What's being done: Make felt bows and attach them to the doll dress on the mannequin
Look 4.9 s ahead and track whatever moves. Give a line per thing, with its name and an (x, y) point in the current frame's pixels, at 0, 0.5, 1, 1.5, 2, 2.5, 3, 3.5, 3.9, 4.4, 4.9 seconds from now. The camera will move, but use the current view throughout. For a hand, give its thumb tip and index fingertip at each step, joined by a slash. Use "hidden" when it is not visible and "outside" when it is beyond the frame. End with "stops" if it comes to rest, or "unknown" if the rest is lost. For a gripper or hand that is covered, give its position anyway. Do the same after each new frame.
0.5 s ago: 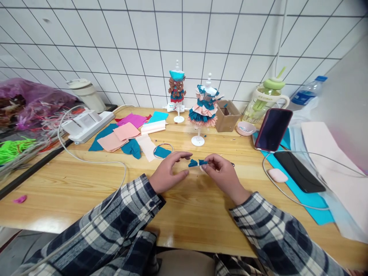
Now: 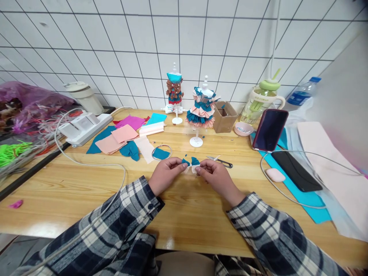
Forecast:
teal and pale pink felt bow: (190, 164) (189, 166) (189, 166) (187, 163) (189, 165) (191, 167) (211, 152) (216, 151) (219, 116) (207, 109) (208, 113)
mannequin with teal and pink ruffled dress: (201, 111) (201, 111) (201, 111) (201, 111) (201, 111) (201, 111) (201, 111) (185, 116) (195, 126) (198, 128) (201, 129)
left hand: (189, 165)/(185, 169) (193, 170)/(189, 158) (193, 171)/(189, 157) (187, 164)/(181, 152) (188, 165)/(182, 153) (191, 168)/(184, 154) (194, 144)/(189, 137) (193, 138)/(192, 138) (192, 156)/(194, 153) (194, 157)/(197, 154) (194, 157)/(199, 155)
right hand: (195, 169)/(197, 170) (195, 169)/(195, 171) (196, 168)/(196, 171) (193, 171)/(195, 172) (196, 167)/(196, 168) (195, 168)/(195, 165) (215, 153)/(214, 153) (220, 149)/(219, 150) (218, 118)/(216, 118) (210, 110)/(209, 113) (213, 113)/(213, 116)

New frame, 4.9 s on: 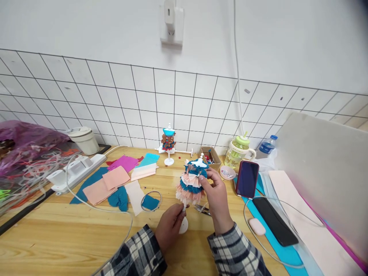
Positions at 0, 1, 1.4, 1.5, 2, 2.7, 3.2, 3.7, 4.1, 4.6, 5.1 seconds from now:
mannequin with teal and pink ruffled dress: (191, 187) (197, 190) (190, 187) (186, 182) (178, 183) (189, 179) stops
small pink dish of beads: (227, 172) (227, 172) (227, 172) (227, 172) (227, 172) (222, 200) stops
left hand: (185, 212)/(189, 209) (187, 215)/(191, 214) (183, 210)/(182, 213) (181, 205)/(179, 205) (179, 198)/(178, 198) (187, 197)/(187, 196) stops
right hand: (200, 177)/(201, 176) (209, 187)/(210, 180) (217, 189)/(216, 180) (218, 183)/(219, 174) (226, 179)/(224, 179) (227, 203)/(226, 201) (223, 207)/(224, 208) (227, 203)/(223, 199) (226, 209)/(224, 208) (228, 202)/(224, 203) (222, 201)/(220, 200)

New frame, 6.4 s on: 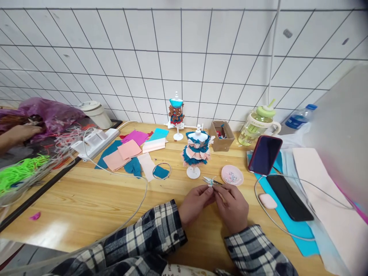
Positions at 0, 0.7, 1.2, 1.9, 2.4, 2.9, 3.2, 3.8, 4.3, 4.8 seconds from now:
bunch of tiny pearl beads: (212, 186) (203, 195) (200, 196) (201, 199) (200, 198) (193, 191) (191, 191) (182, 188) (180, 184) (179, 180)
left hand: (214, 188)/(221, 190) (205, 197)/(203, 201) (204, 199)/(200, 201) (203, 199)/(200, 204) (199, 192)/(197, 199) (194, 191)/(194, 190) (193, 194)/(193, 188) (183, 190)/(183, 185) (180, 169)/(180, 179) (182, 176)/(177, 174)
right hand: (217, 192)/(214, 187) (206, 196)/(203, 196) (205, 195)/(203, 195) (203, 200)/(201, 201) (200, 199)/(200, 201) (203, 196)/(203, 195) (204, 195)/(206, 195) (235, 142)/(234, 147) (223, 135)/(225, 136) (221, 133)/(220, 133)

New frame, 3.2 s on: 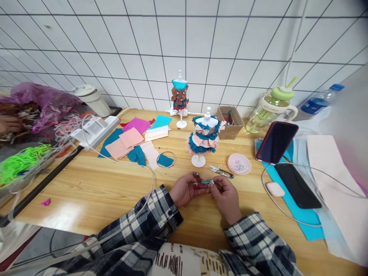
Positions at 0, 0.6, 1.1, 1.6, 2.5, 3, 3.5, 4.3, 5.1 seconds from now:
bunch of tiny pearl beads: (197, 179) (187, 176) (185, 172) (183, 168) hidden hidden hidden (194, 175) (196, 177)
small metal pin: hidden hidden hidden hidden hidden hidden hidden (214, 168) (203, 173)
left hand: (198, 182)/(199, 176) (188, 178)/(188, 173) (184, 157)/(184, 167) (187, 164)/(182, 163) (190, 174)/(199, 162) (191, 172)/(200, 163) (192, 170)/(199, 161) (193, 168)/(199, 165) (194, 167)/(204, 168)
right hand: (210, 183)/(212, 183) (245, 128)/(244, 134) (231, 121)/(232, 122) (229, 119)/(227, 119) unknown

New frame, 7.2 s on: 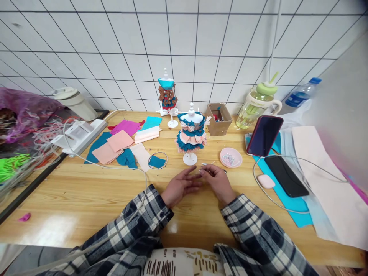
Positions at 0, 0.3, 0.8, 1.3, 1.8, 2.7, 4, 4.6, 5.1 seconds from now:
mannequin with teal and pink ruffled dress: (191, 135) (191, 135) (191, 135) (191, 135) (191, 135) (190, 142) (196, 147) (197, 148) (194, 146)
small metal pin: (201, 173) (196, 175) (194, 177) (195, 177) (195, 177) (210, 133) (209, 131) (211, 130) (212, 128)
left hand: (195, 182)/(197, 168) (192, 173)/(196, 176) (194, 176)/(193, 180) (194, 176)/(192, 180) (194, 177)/(192, 179) (192, 162)/(194, 165) (196, 175)/(195, 183) (196, 176)/(193, 183) (195, 173)/(192, 181)
right hand: (201, 171)/(200, 171) (200, 174)/(200, 173) (196, 178)/(196, 178) (197, 178)/(194, 177) (196, 178)/(195, 177) (217, 135)/(213, 133) (217, 137)/(214, 132) (217, 136)/(215, 130) (216, 137)/(214, 127)

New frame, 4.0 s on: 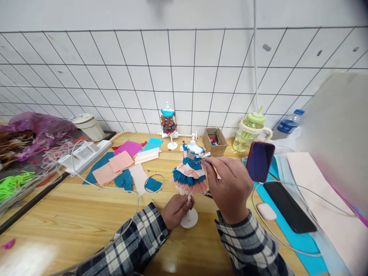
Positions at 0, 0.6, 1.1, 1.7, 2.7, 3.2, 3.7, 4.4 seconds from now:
mannequin with teal and pink ruffled dress: (191, 173) (192, 174) (190, 171) (185, 164) stops
bunch of tiny pearl beads: hidden hidden hidden hidden (176, 207) (180, 207) (184, 207) hidden
small metal pin: (202, 159) (204, 158) (204, 157) hidden hidden hidden hidden (188, 201)
left hand: (191, 202)/(191, 211) (191, 203)/(189, 211) (190, 200)/(188, 209) (185, 181)/(189, 177) (169, 189)/(187, 194) (172, 192)/(188, 197) (184, 207)/(184, 208) (181, 207)/(180, 206)
right hand: (209, 165)/(206, 160) (209, 164)/(207, 158) (209, 165)/(206, 156) (210, 185)/(206, 180) (190, 208)/(186, 202) (183, 211)/(180, 210) (186, 208)/(185, 204) (190, 202)/(187, 201)

